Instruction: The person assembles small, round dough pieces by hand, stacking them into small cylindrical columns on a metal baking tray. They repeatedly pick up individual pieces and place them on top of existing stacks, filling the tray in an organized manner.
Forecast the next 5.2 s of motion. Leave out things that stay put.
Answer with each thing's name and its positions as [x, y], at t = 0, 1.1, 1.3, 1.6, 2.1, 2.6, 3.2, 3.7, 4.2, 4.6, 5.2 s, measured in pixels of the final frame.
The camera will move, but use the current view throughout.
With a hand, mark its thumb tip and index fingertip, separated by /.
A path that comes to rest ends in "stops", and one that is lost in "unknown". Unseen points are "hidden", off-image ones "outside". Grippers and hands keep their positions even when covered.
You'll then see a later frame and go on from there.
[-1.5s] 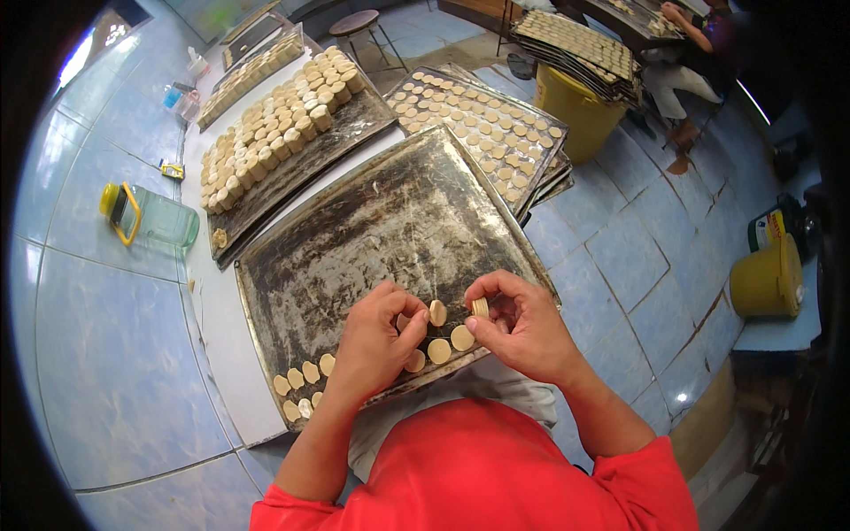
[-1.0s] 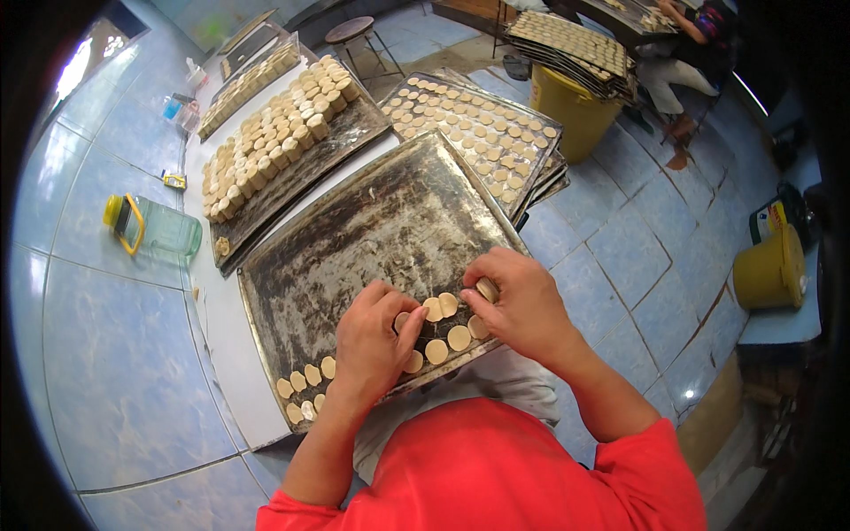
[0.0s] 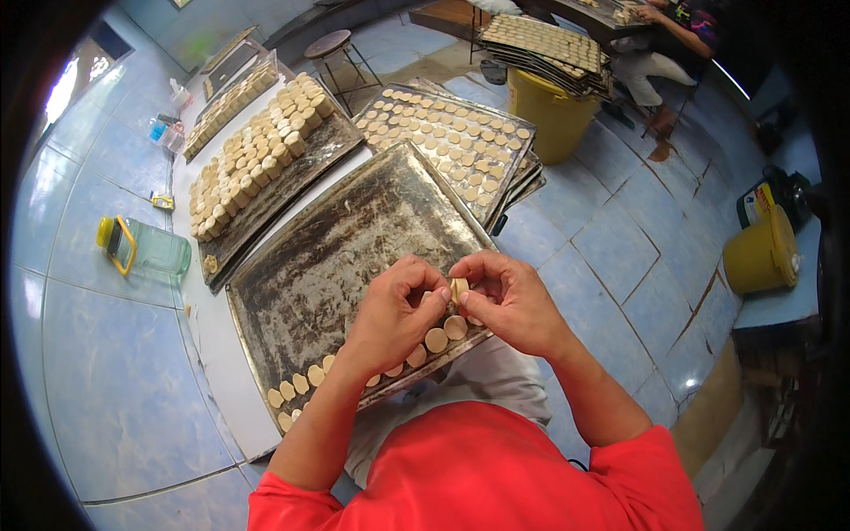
short stack of dough discs: [460, 289] [489, 254] [485, 236] [467, 242] hidden hidden hidden hidden hidden hidden hidden
round dough disc: hidden hidden [464, 237] [456, 242] [440, 252] stops
left hand: [445, 293]/[436, 293] [478, 259]/[469, 267] [460, 237]/[446, 245] [459, 244]/[449, 247] [423, 269]/[411, 273] [342, 286]/[327, 291] [206, 300]/[217, 305] [212, 287]/[220, 295] stops
right hand: [461, 295]/[454, 272] [493, 261]/[495, 260] [487, 238]/[488, 241] [472, 242]/[473, 245] [454, 259]/[456, 263] [466, 247]/[456, 224] [542, 309]/[541, 311] [407, 350]/[411, 341] [408, 341]/[414, 331] [411, 334]/[417, 324] [422, 329]/[430, 318]

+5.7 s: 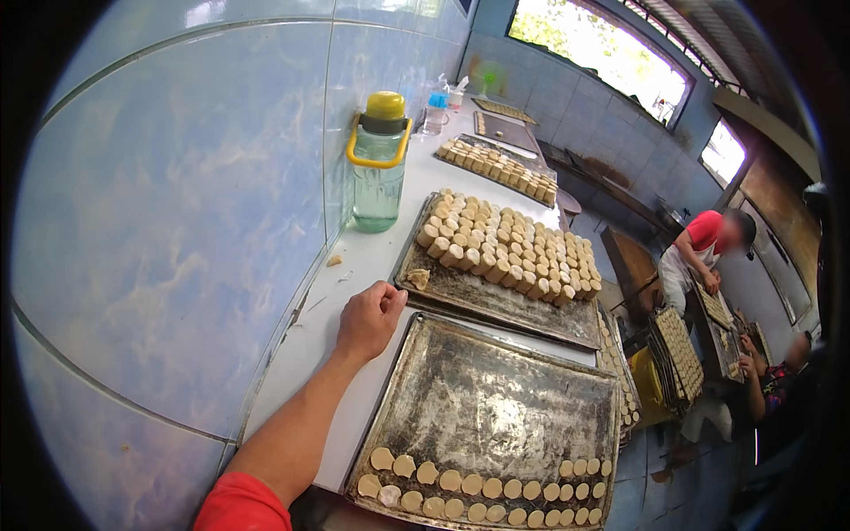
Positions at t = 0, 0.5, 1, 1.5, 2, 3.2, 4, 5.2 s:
tall stack of dough discs: hidden hidden hidden hidden hidden hidden [572, 306] [581, 456]
left hand: [405, 294]/[394, 300] [403, 293]/[394, 300] [402, 294]/[393, 299] [407, 295]/[397, 303] [406, 295]/[396, 301] [401, 303]/[393, 305] [396, 299]/[390, 302] [569, 449]/[562, 447]
right hand: [469, 479]/[473, 474] [475, 481]/[479, 475] [469, 480]/[475, 473] [467, 480]/[473, 473] [473, 487]/[479, 480] [651, 493]/[653, 490] [560, 312]/[574, 293] [571, 452]/[565, 456]

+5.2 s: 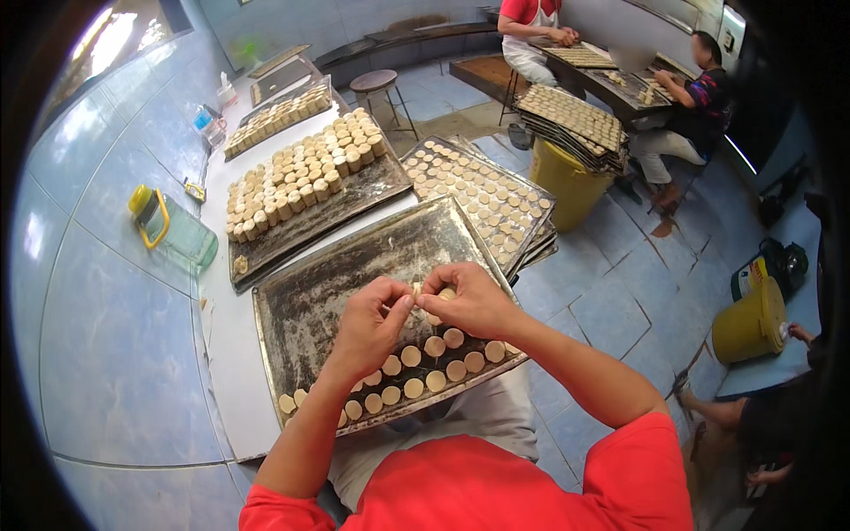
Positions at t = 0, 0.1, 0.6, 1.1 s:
tall stack of dough discs: [438, 293] [446, 287] [440, 312] [409, 321]
round dough disc: hidden [419, 293] [404, 313] [390, 331]
round dough disc: hidden hidden [415, 316] [377, 338]
left hand: [410, 298]/[410, 298] [403, 298]/[402, 297] [410, 322]/[404, 324] [376, 341]/[367, 339]
right hand: [416, 299]/[424, 303] [434, 293]/[439, 298] [424, 315]/[426, 320] [398, 333]/[391, 316]

